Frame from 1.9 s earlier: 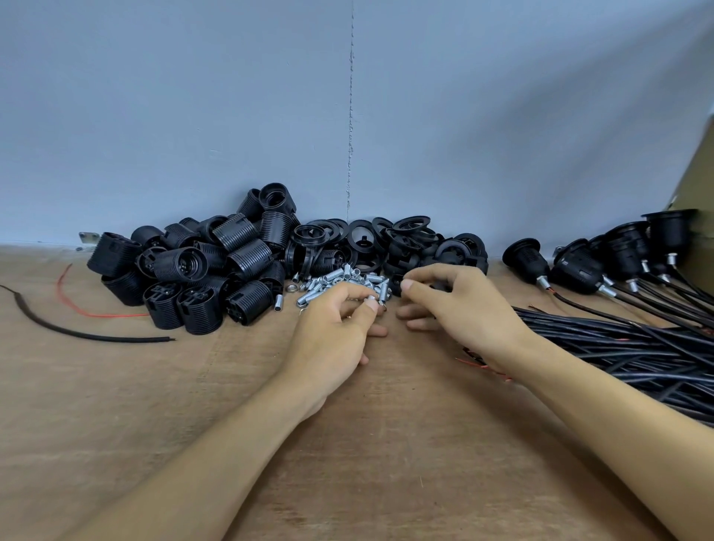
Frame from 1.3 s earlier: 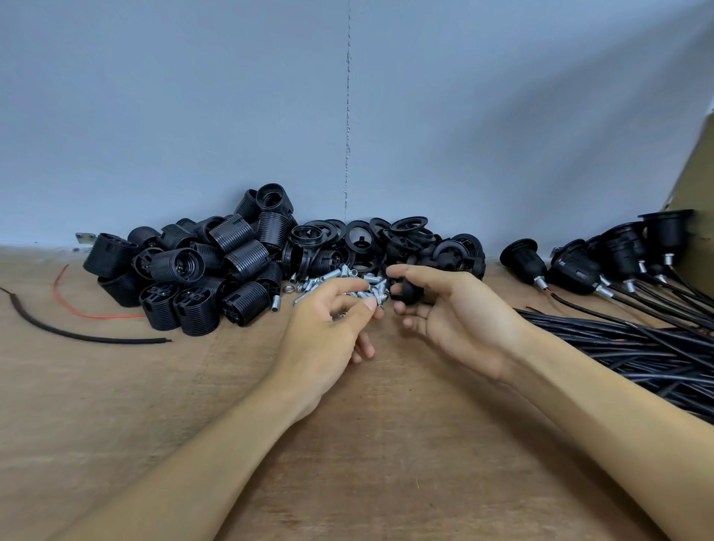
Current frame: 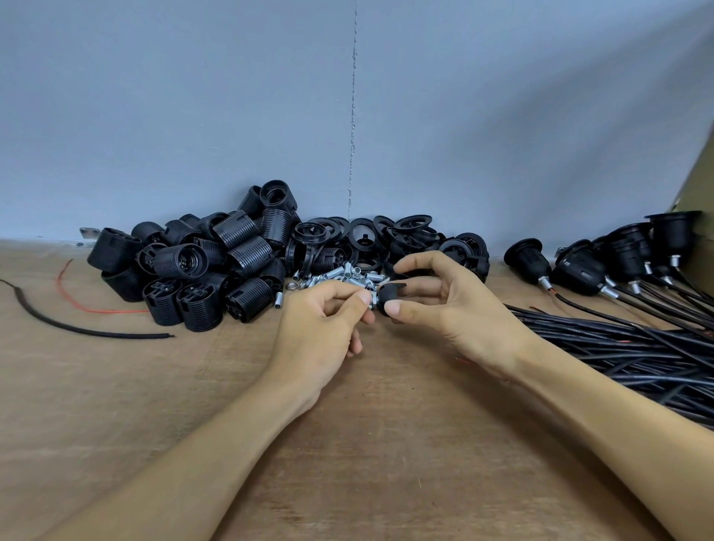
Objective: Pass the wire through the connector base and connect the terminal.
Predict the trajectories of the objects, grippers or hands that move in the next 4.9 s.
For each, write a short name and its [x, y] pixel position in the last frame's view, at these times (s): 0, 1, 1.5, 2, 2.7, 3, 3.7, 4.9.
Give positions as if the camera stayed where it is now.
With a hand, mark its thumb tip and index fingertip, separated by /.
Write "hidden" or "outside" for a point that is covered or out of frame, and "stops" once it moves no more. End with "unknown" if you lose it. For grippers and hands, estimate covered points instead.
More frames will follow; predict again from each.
black connector base cap: [390, 297] [393, 291] [400, 297] [409, 301] [382, 308] [401, 316] [382, 322] [327, 297]
small threaded metal tube: [373, 298] [375, 293] [385, 297] [374, 303] [359, 312] [379, 333] hidden hidden
black cable with red and black leads: hidden hidden hidden hidden hidden [487, 337] [485, 326] [374, 288]
left hand: [363, 293]/[370, 296] [363, 289]/[373, 292] [374, 292]/[382, 300] [384, 293]/[388, 305] [399, 307]/[382, 313] [415, 312]/[403, 331] [380, 317]/[401, 322] [327, 267]/[338, 288]
right hand: [387, 306]/[393, 280] [387, 289]/[389, 328] [393, 271]/[398, 321] [394, 268]/[392, 317] [391, 290]/[384, 289] [473, 342]/[469, 328] [449, 322]/[456, 322] [398, 304]/[391, 294]

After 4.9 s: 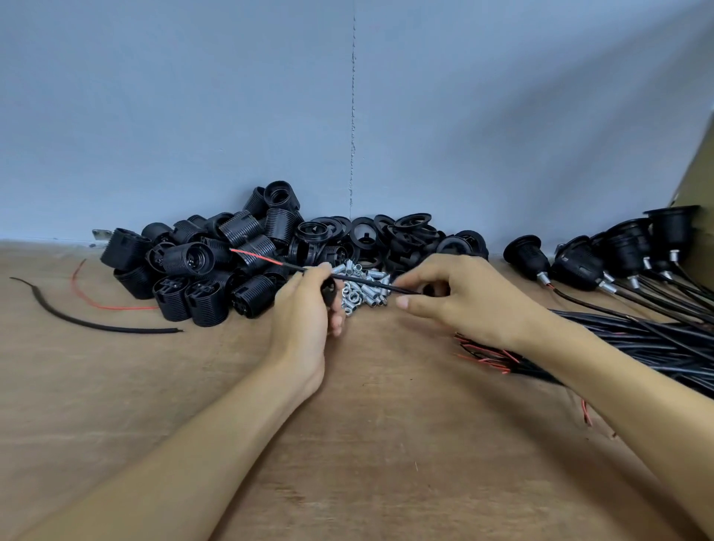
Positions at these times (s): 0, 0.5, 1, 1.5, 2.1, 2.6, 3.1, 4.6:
black connector base cap: [328, 292] [393, 320] [390, 311] [390, 308] [425, 316] [404, 284] [401, 269] [358, 286]
small threaded metal tube: hidden hidden hidden hidden hidden hidden [417, 274] [383, 287]
black cable with red and black leads: [374, 283] [439, 215] [456, 175] [469, 203] [402, 238] [299, 267] [282, 274] [445, 283]
left hand: [328, 263]/[338, 283] [422, 328]/[403, 309] [417, 317]/[401, 304] [422, 310]/[404, 301] [457, 323]/[447, 304] [421, 298]/[425, 275] [395, 275]/[397, 255] [375, 291]/[362, 276]
right hand: [397, 299]/[390, 289] [434, 225]/[420, 258] [425, 226]/[415, 260] [414, 232]/[418, 270] [388, 254]/[372, 274] [401, 240]/[373, 256] [417, 245]/[397, 276] [466, 265]/[473, 279]

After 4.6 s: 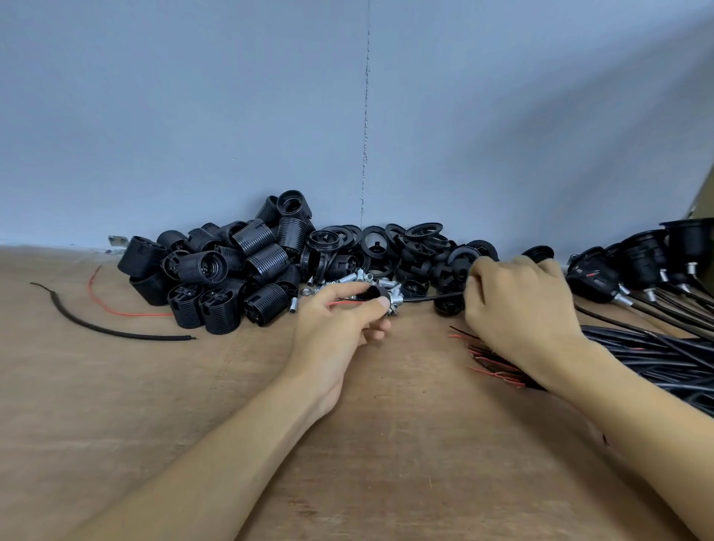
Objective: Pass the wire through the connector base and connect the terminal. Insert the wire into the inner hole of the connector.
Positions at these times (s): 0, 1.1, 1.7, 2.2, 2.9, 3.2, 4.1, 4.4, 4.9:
black connector base cap: [370, 297] [402, 329] [401, 330] [401, 331] [402, 331] [401, 331] [402, 330] [403, 329] [420, 298]
black cable with red and black leads: [457, 294] [475, 322] [473, 324] [475, 322] [477, 323] [477, 323] [477, 323] [477, 321] [497, 299]
black ribbed socket connector: [269, 262] hidden hidden hidden hidden hidden [273, 272] [279, 259] [284, 272]
left hand: [388, 302]/[375, 286] [312, 290]/[315, 261] [296, 285]/[289, 264] [282, 281]/[273, 247] [282, 283]/[276, 265] [280, 285]/[279, 273] [285, 281]/[283, 259] [294, 269]/[291, 248] [303, 274]/[300, 256]
right hand: [479, 277]/[486, 290] [394, 326]/[379, 315] [392, 328]/[378, 315] [392, 327]/[378, 315] [393, 329]/[379, 316] [392, 327]/[379, 316] [393, 327]/[379, 316] [394, 328]/[379, 313] [416, 307]/[405, 283]

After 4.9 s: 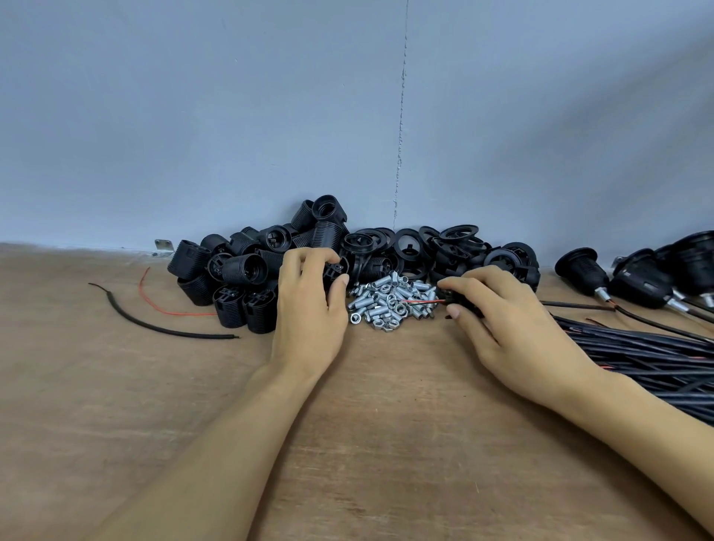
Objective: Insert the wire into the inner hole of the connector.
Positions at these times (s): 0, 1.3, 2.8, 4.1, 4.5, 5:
black connector base cap: [459, 301] [488, 317] [490, 341] stops
black cable with red and black leads: [541, 302] [568, 320] stops
black ribbed socket connector: [327, 274] [419, 332] [416, 322] [418, 322] stops
left hand: [340, 276]/[338, 258] [444, 342]/[438, 314] [430, 335]/[426, 303] [445, 333]/[431, 304] [443, 339]/[433, 301] [450, 342]/[436, 307]
right hand: [455, 310]/[442, 285] [462, 319]/[460, 324] [446, 316]/[449, 320] [439, 319]/[442, 331] [439, 311]/[448, 332] [441, 309]/[445, 328]

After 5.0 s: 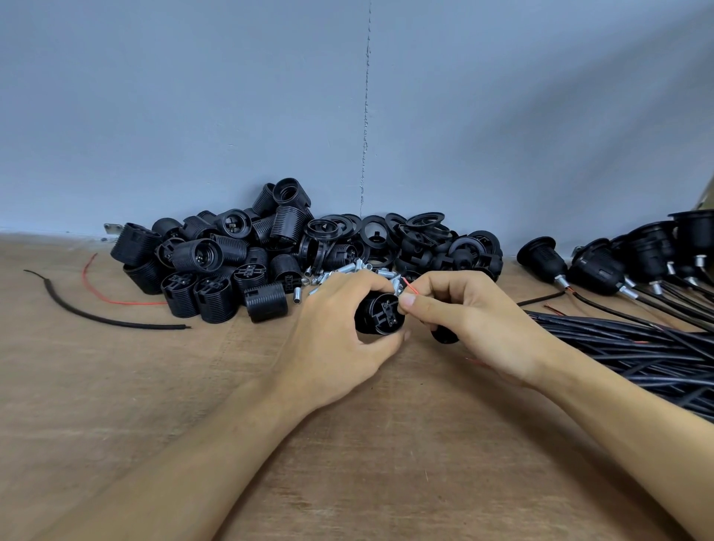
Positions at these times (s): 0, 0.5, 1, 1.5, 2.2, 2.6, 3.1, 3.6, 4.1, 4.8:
black connector base cap: [444, 332] [441, 310] [437, 321] [440, 323] [439, 321] hidden hidden hidden hidden hidden
black cable with red and black leads: [519, 303] [517, 309] [518, 313] [521, 312] [547, 316] [534, 326] stops
black ribbed socket connector: [379, 313] [380, 323] [379, 325] [383, 326] [383, 328] stops
left hand: [408, 329]/[395, 294] [408, 329]/[399, 304] [405, 336]/[404, 311] [410, 340]/[408, 315] [410, 341]/[409, 310] [402, 340]/[406, 314] [412, 341]/[411, 313] [410, 339]/[407, 314] [408, 341]/[403, 322] [414, 343]/[412, 311]
right hand: [399, 296]/[402, 315] [404, 299]/[411, 309] [399, 312]/[407, 321] [402, 310]/[405, 315] [402, 309]/[407, 318] [404, 307]/[405, 321] [404, 309]/[410, 326] [405, 304]/[407, 321] [408, 310]/[407, 314] [408, 310]/[406, 323]

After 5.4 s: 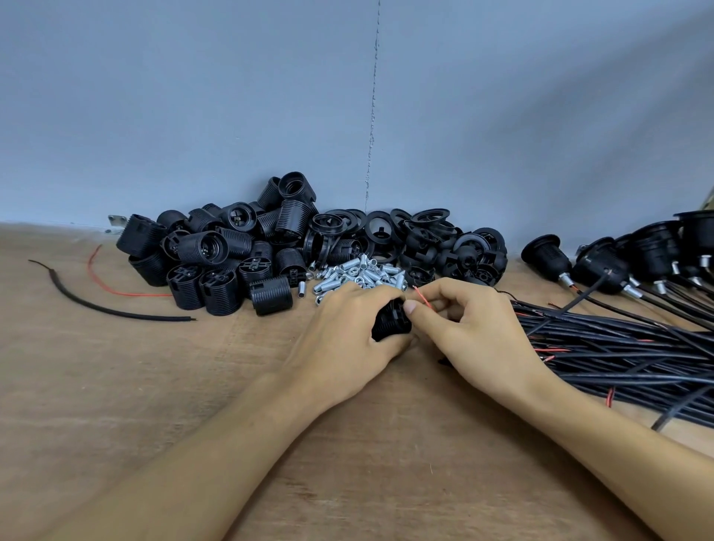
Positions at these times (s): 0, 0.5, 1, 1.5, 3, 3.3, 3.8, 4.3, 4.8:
black connector base cap: hidden hidden hidden hidden hidden hidden [446, 349] [441, 327] [448, 343]
black cable with red and black leads: [541, 326] [541, 325] [540, 326] [538, 327] [543, 325] [543, 326] [550, 323] [545, 317] [554, 319]
black ribbed socket connector: [390, 320] [390, 323] [393, 326] [390, 323] [387, 323] [390, 327] [386, 314] [377, 302] [384, 305]
left hand: [415, 333]/[411, 304] [413, 338]/[417, 309] [413, 335]/[417, 309] [411, 333]/[416, 305] [415, 344]/[402, 313] [417, 346]/[404, 316] [412, 332]/[397, 305] [402, 315]/[391, 282] [415, 321]/[402, 292]
right hand: [412, 301]/[410, 310] [412, 306]/[410, 319] [411, 309]/[417, 327] [411, 309]/[405, 317] [411, 309]/[414, 322] [412, 311]/[414, 325] [410, 300]/[408, 310] [419, 284]/[408, 287] [410, 318]/[415, 330]

